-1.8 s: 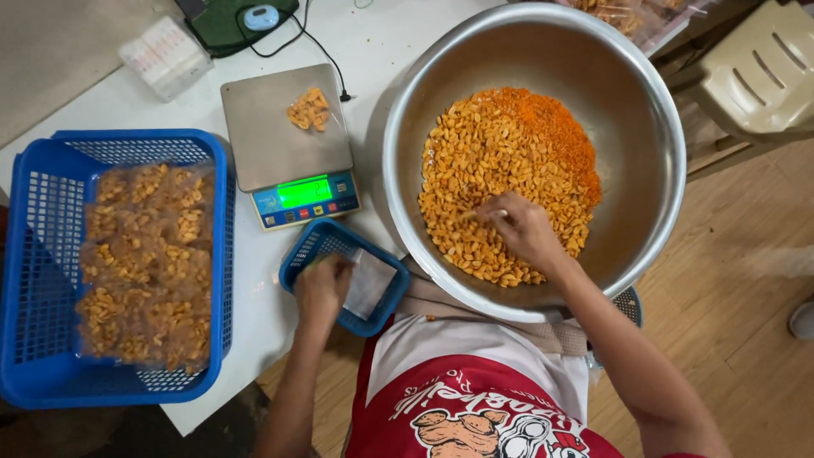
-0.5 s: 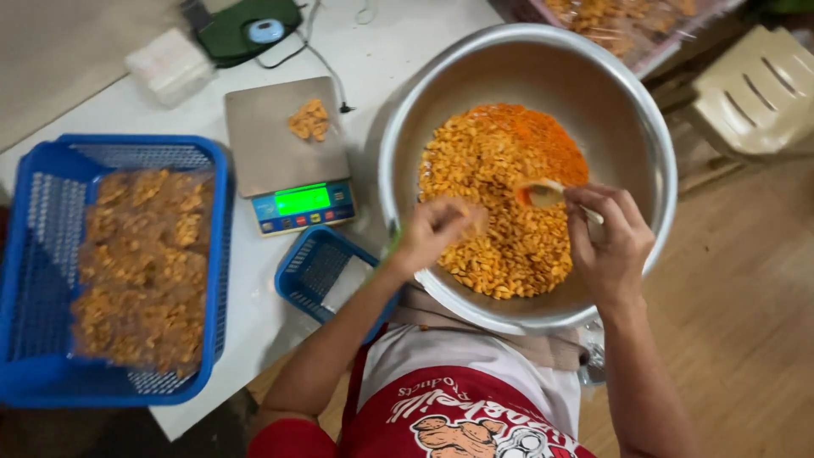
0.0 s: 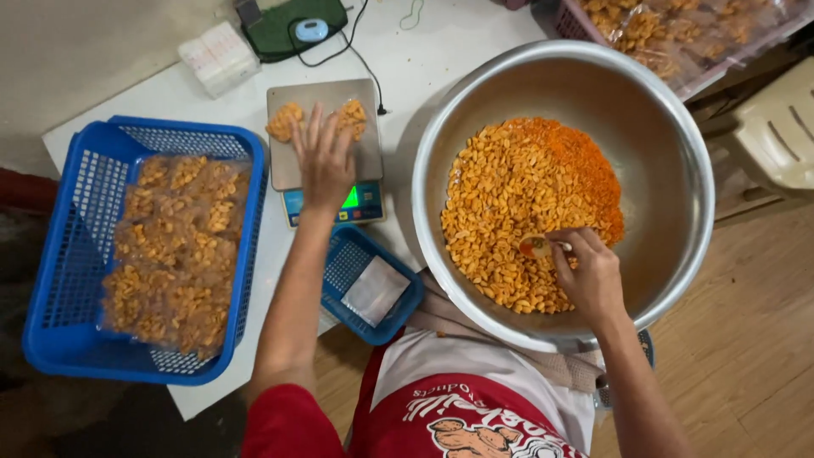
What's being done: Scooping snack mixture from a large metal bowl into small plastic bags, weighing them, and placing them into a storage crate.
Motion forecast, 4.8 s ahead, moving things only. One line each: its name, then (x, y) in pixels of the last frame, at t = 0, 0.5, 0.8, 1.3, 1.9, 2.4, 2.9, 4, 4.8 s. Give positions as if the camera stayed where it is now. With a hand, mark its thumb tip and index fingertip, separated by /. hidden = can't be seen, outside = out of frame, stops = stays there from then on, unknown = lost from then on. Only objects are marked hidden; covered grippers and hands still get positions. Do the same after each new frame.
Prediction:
cream plastic soup spoon: (539, 246) (536, 252) (548, 251) (538, 251) (542, 253) (552, 253) (580, 192) (537, 265) (586, 224)
small clear plastic snack bag: (351, 121) (470, 222) (510, 251) (514, 268) (542, 303) (528, 295) (149, 216) hidden hidden
small clear plastic snack bag: hidden hidden hidden hidden hidden hidden hidden (425, 271) (520, 254)
left hand: (347, 142)/(351, 133) (472, 214)/(473, 194) (507, 248)/(523, 231) (516, 261)/(533, 238) (536, 292)/(545, 273) (518, 269)/(528, 275) (186, 198)/(149, 183) (427, 261)/(431, 253) (519, 274)/(527, 240)
right hand: (555, 244)/(549, 237) (549, 251)/(542, 243) (555, 257)/(551, 249) (552, 255)/(547, 249) (544, 248)/(545, 241) (552, 249)/(552, 243) (594, 182)/(593, 183) (549, 262)/(545, 257) (619, 225)/(618, 219)

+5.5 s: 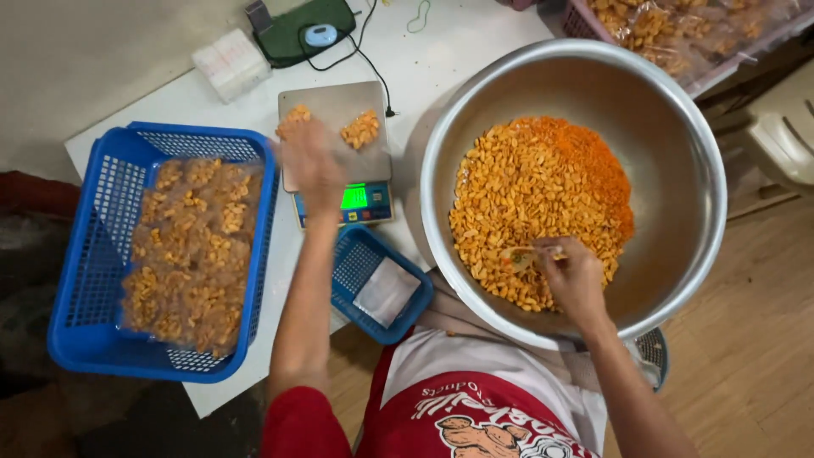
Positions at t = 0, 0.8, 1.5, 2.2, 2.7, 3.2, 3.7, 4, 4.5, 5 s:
cream plastic soup spoon: (525, 256) (542, 234) (572, 213) (552, 237) (519, 239) (537, 244) (538, 217) (567, 211) (535, 250) (540, 253)
small clear plastic snack bag: (294, 125) (474, 246) (506, 253) (170, 315) hidden hidden hidden hidden hidden hidden
small clear plastic snack bag: (361, 130) (361, 130) (361, 130) (361, 130) (361, 130) (361, 130) (361, 130) (361, 130) (361, 130) (468, 227)
small clear plastic snack bag: hidden hidden hidden hidden hidden (449, 259) (507, 240) (503, 240) (308, 133) (313, 129)
left hand: (326, 143)/(321, 121) (476, 266)/(475, 222) (507, 279)/(512, 235) (216, 284)/(155, 285) (368, 270)/(364, 272) (448, 258)/(447, 253) (507, 255)/(514, 226) (513, 245)/(516, 228) (346, 150)/(353, 128) (471, 216)/(471, 198)
right hand: (545, 249)/(540, 250) (554, 229)/(549, 223) (603, 205)/(602, 200) (575, 227)/(570, 226) (534, 238)/(528, 236) (558, 234)/(552, 233) (549, 243)/(538, 237) (582, 216)/(577, 213) (551, 245)/(544, 239) (554, 249)/(547, 243)

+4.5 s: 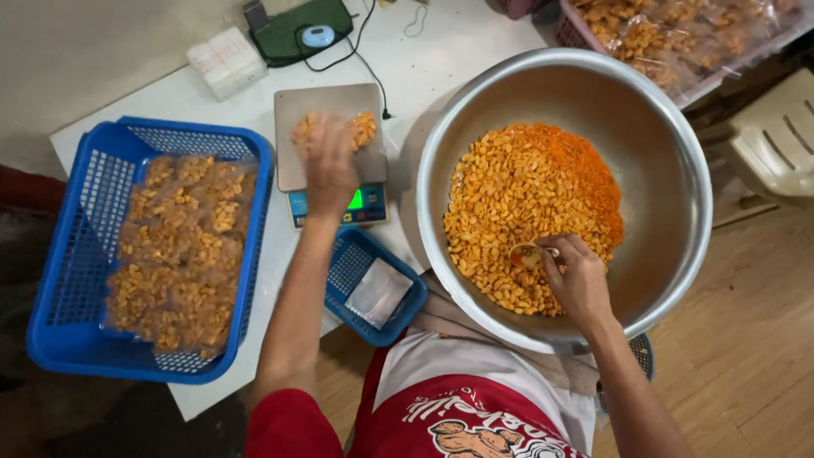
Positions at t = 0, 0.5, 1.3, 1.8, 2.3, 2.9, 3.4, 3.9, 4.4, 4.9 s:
cream plastic soup spoon: (530, 253) (535, 256) (552, 263) (530, 183) (509, 251) (540, 221) (533, 238) (526, 251) (553, 240) (595, 221)
small clear plastic snack bag: (361, 130) (467, 228) (196, 193) hidden hidden hidden hidden hidden hidden hidden
small clear plastic snack bag: (307, 131) (312, 127) (312, 127) (312, 127) (312, 127) (312, 127) (312, 127) (312, 127) (280, 118) (511, 243)
small clear plastic snack bag: hidden hidden hidden hidden (407, 264) (512, 240) (413, 134) (361, 141) stops
left hand: (344, 149)/(352, 127) (469, 218)/(470, 200) (197, 209)/(194, 181) (380, 292)/(362, 276) (404, 255)/(408, 252) (512, 260)/(511, 227) (408, 120)/(412, 115) (344, 135)/(336, 142) (266, 113)/(266, 107) (522, 281)/(519, 204)
right hand: (546, 249)/(539, 243) (548, 252)/(542, 246) (566, 260)/(565, 253) (534, 192)/(528, 196) (522, 242)/(521, 240) (558, 249)/(549, 247) (548, 236)/(538, 230) (542, 246)/(534, 238) (574, 235)/(569, 228) (627, 213)/(628, 209)

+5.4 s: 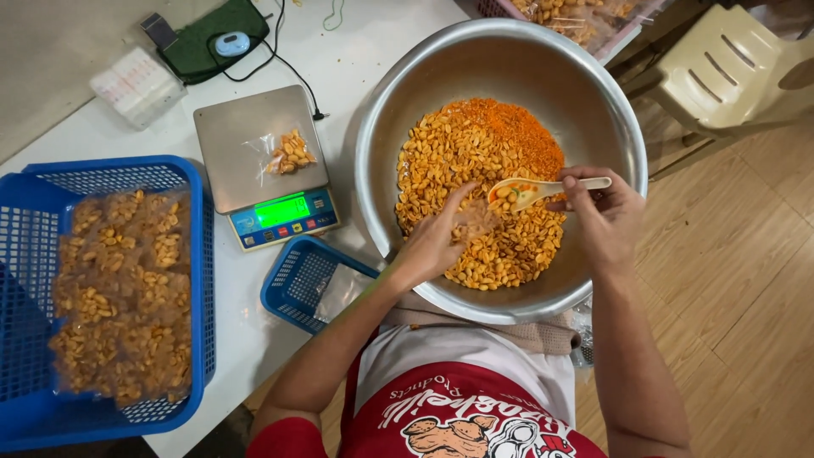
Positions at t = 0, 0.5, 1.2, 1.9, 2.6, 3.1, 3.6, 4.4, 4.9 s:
cream plastic soup spoon: (537, 191) (539, 191) (476, 236) (471, 237) (489, 192) (479, 216) (470, 221) (495, 225) (529, 221)
small clear plastic snack bag: (472, 223) (412, 243) (72, 343) stops
small clear plastic snack bag: (287, 153) (287, 153) (287, 153) (287, 153) (287, 153) (287, 153) (287, 154) (167, 257) (167, 257)
small clear plastic snack bag: hidden hidden hidden (375, 266) (459, 228) (255, 125) (233, 138) stops
left hand: (459, 248)/(479, 187) (422, 246)/(421, 228) (341, 289)/(318, 282) (373, 257)/(375, 252) (463, 245)/(469, 212) (249, 121)/(250, 118) (277, 165)/(275, 160) (412, 321)/(408, 319) (435, 334)/(433, 330)
right hand: (565, 177)/(566, 173) (569, 178)/(567, 177) (491, 243)/(491, 240) (484, 227)/(482, 228) (509, 217)/(499, 208) (493, 207)/(484, 202) (482, 210)/(480, 206) (509, 212)/(508, 212) (545, 220)/(544, 214)

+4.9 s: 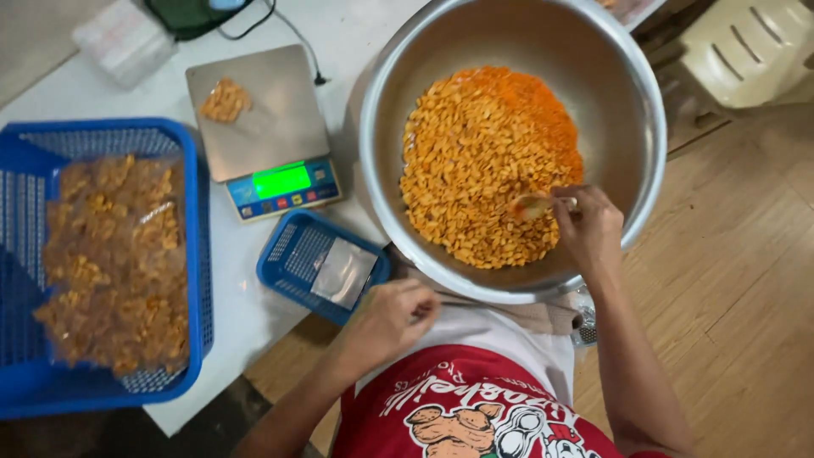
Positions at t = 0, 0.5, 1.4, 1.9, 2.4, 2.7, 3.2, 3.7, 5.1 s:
large metal bowl of snack mix: (513, 140) (504, 148) (562, 125) (527, 165) (569, 180) (516, 213) (553, 134) (541, 161) (494, 189)
cream plastic soup spoon: (538, 204) (608, 198) (708, 237) (689, 213) (734, 245) (646, 216) (687, 188) (674, 221) (608, 224)
left hand: (437, 318)/(435, 314) (374, 117)/(366, 100) (293, 182)/(307, 163) (304, 166)/(331, 175) (318, 191)/(349, 174) (343, 165)/(370, 166) (344, 137)/(376, 124) (344, 179)/(362, 169) (317, 152)/(346, 134)
right hand: (555, 203)/(554, 196) (648, 207)/(640, 196) (783, 237)/(773, 221) (759, 198)/(742, 183) (805, 218)/(799, 216) (698, 193)/(676, 191) (745, 169)/(735, 162) (728, 199)/(719, 193) (652, 200)/(640, 195)

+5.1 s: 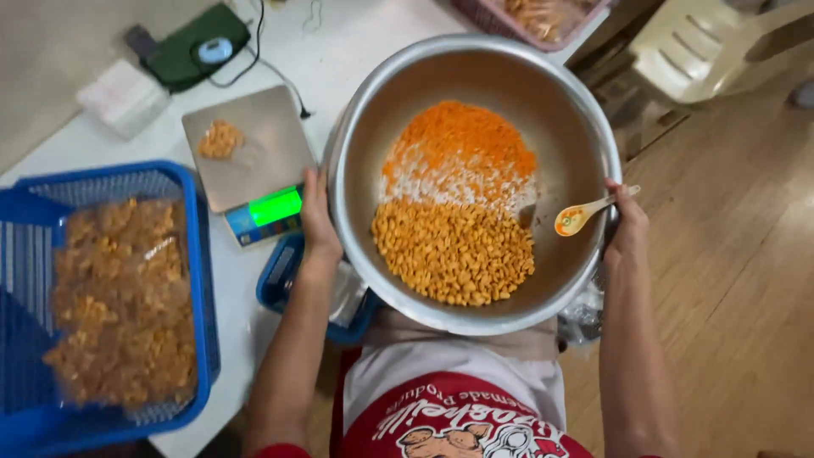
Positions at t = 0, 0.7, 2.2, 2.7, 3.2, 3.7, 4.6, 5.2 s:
cream plastic soup spoon: (586, 211) (509, 213) (474, 233) (461, 219) (512, 190) (475, 225) (488, 201) (474, 236)
small clear plastic snack bag: (220, 140) (220, 140) (220, 140) (220, 140) (220, 140) (220, 140) (435, 243) (116, 345)
small clear plastic snack bag: hidden hidden (415, 243) (445, 238) (437, 249) (281, 129) stops
left hand: (311, 166)/(336, 149) (327, 276)/(316, 278) (422, 251)/(415, 247) (446, 254)/(444, 234) (441, 246)/(442, 242) (264, 157)/(267, 121) (425, 272)/(431, 223) (120, 348)/(114, 347)
right hand: (622, 184)/(612, 181) (516, 210)/(515, 206) (484, 222)/(482, 220) (471, 222)/(466, 218) (541, 171)/(545, 180) (492, 211)/(490, 210) (513, 188)/(509, 185) (491, 225)/(489, 224)

